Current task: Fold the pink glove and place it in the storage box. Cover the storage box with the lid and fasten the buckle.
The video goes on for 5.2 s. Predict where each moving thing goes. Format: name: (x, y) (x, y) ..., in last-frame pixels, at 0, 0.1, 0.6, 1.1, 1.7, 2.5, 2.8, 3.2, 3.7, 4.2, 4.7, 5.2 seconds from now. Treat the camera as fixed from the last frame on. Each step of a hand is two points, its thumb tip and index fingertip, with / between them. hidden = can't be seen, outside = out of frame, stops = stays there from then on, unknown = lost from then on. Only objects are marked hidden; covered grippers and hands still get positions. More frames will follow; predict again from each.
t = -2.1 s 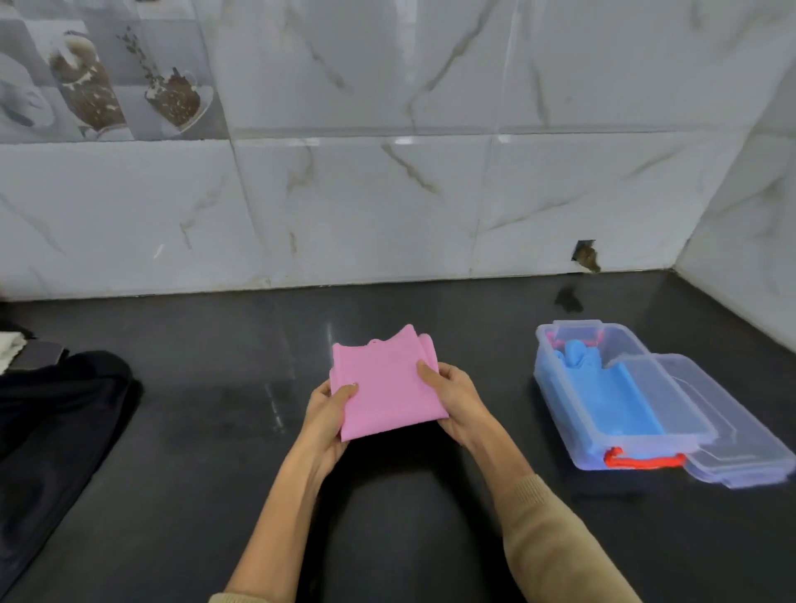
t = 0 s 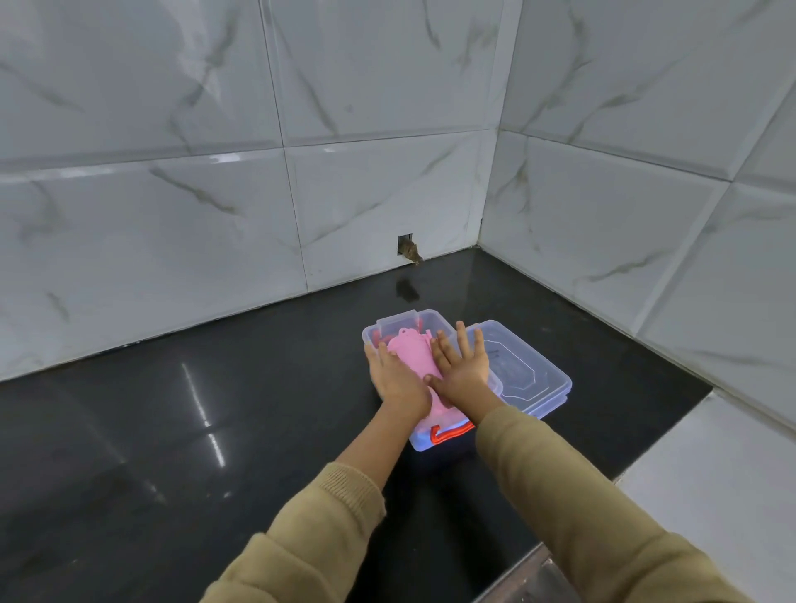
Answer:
pink rubber glove: (417, 359) (423, 370) (415, 376) (372, 384) (198, 459) (181, 489) (184, 477) stops
clear storage box with red buckles: (429, 383) (429, 383) (418, 393) (374, 396) (196, 471) (189, 494) (179, 502) (186, 479) stops
clear plastic box lid: (519, 368) (519, 368) (519, 368) (519, 368) (519, 368) (519, 368) (519, 368) (519, 368) (519, 368) (501, 376) (501, 376) (432, 375)
left hand: (421, 370)/(396, 338) (411, 369)/(392, 334) (400, 398)/(388, 373) (351, 410)/(345, 381) (145, 519)/(162, 474) (120, 556)/(135, 495) (64, 454)/outside (439, 419)/(391, 366) (536, 420)/(462, 361) (543, 412)/(456, 359) (548, 417)/(456, 362) (412, 374)/(376, 348)
right hand: (426, 374)/(434, 335) (434, 362)/(431, 330) (454, 375)/(440, 376) (412, 383)/(399, 386) (230, 452)/(224, 429) (205, 488)/(204, 446) (302, 429)/(302, 402) (489, 406)/(505, 377) (539, 374)/(581, 357) (531, 375)/(562, 369) (537, 375)/(549, 376) (478, 390)/(480, 386)

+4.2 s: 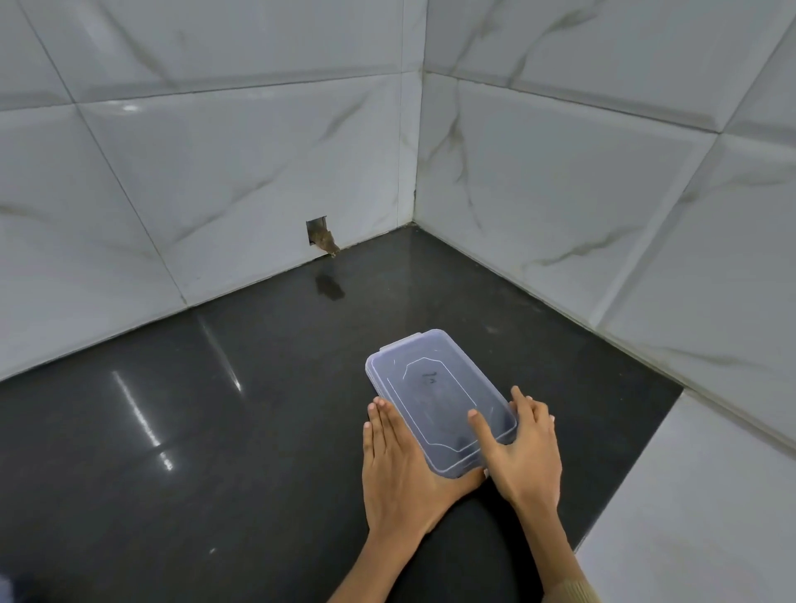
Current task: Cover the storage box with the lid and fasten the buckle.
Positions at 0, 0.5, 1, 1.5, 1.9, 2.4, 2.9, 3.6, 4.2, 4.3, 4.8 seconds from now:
pink rubber glove: (0, 602) (0, 602) (0, 602) (0, 602) (0, 602) (0, 602) (0, 602) (0, 602) outside outside outside
clear storage box with red buckles: (5, 589) (5, 589) (5, 589) (5, 589) (5, 589) (5, 589) (5, 589) outside (102, 583) (116, 575) (132, 572)
clear plastic box lid: (440, 400) (440, 402) (344, 422) outside outside outside outside outside outside (62, 598) (80, 596)
left hand: (487, 467)/(373, 399) (493, 479)/(376, 399) (295, 451)/(245, 411) outside outside outside outside outside outside outside outside
right hand: (472, 409)/(513, 387) (480, 411)/(496, 404) (396, 457)/(400, 448) outside/(14, 565) outside outside outside outside (96, 503)/(15, 518) (94, 496)/(13, 524) outside/(32, 516)

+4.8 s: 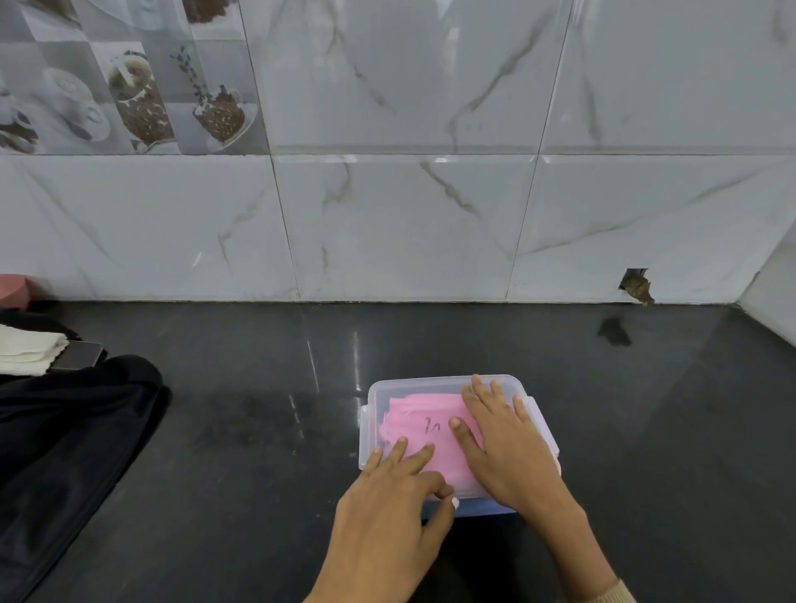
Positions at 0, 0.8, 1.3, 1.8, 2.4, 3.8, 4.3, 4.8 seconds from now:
left hand: (457, 479)/(455, 472) (412, 472)/(394, 459) (395, 457)/(339, 423) (389, 450)/(356, 406) (385, 451)/(408, 419) (452, 411)/(420, 367) stops
right hand: (455, 412)/(465, 374) (451, 416)/(465, 370) (451, 416)/(465, 368) (451, 415)/(466, 369) (451, 417)/(463, 370) (523, 417)/(627, 390) (512, 428)/(495, 437) (515, 428)/(534, 410)

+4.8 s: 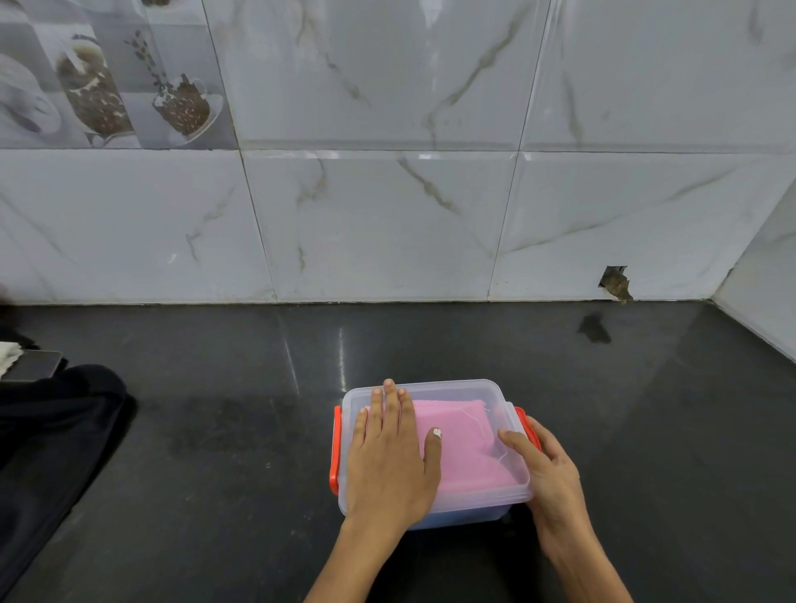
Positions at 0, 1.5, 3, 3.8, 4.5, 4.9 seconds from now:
pink rubber glove: (448, 448) (448, 448) (409, 457) (382, 455) (379, 458) (399, 455)
clear storage box with red buckles: (433, 454) (425, 453) (409, 462) (383, 463) (381, 465) (402, 459)
clear plastic box lid: (433, 444) (425, 444) (409, 450) (382, 453) (380, 457) (402, 452)
left hand: (433, 421)/(399, 373) (429, 418)/(398, 372) (363, 448)/(304, 398) (313, 404)/(358, 428) (327, 458)/(355, 452) (344, 450)/(369, 453)
right hand: (495, 436)/(514, 415) (494, 393)/(517, 351) (416, 415)/(449, 390) (435, 429)/(418, 427) (426, 477)/(411, 432) (439, 454)/(426, 423)

